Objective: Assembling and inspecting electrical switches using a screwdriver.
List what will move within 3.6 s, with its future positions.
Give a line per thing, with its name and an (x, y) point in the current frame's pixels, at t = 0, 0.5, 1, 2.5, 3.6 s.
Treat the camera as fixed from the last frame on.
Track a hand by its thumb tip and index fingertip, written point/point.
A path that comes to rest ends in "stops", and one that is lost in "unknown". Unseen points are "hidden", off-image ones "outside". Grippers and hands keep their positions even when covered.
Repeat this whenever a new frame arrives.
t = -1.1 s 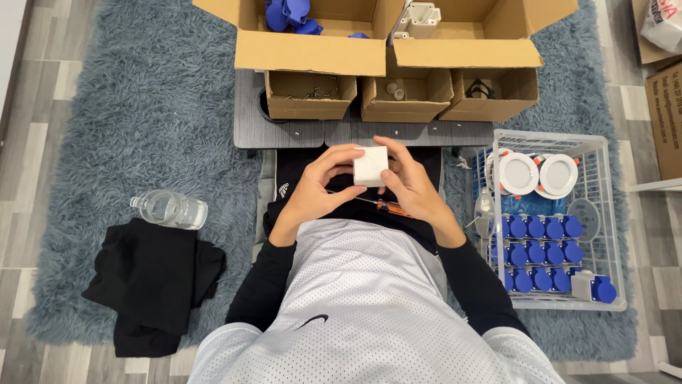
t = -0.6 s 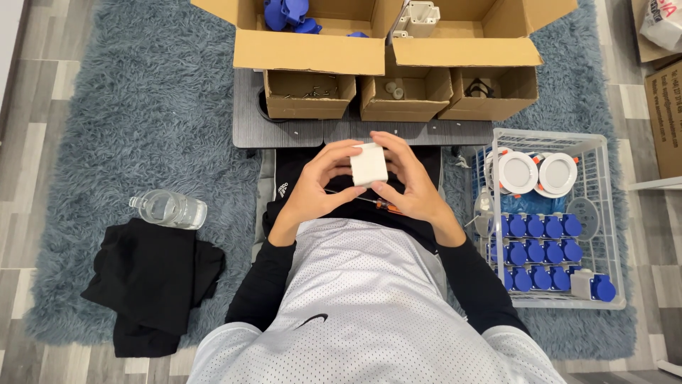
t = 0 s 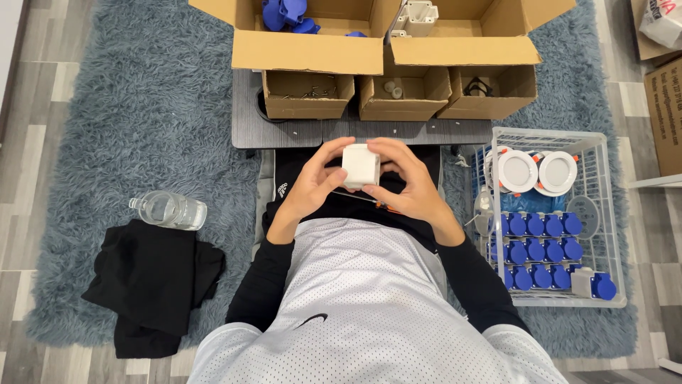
left hand: (346, 171)/(351, 139) (347, 172)/(357, 146) (362, 191)/(359, 148) (358, 190)/(353, 144) (358, 197)/(360, 162)

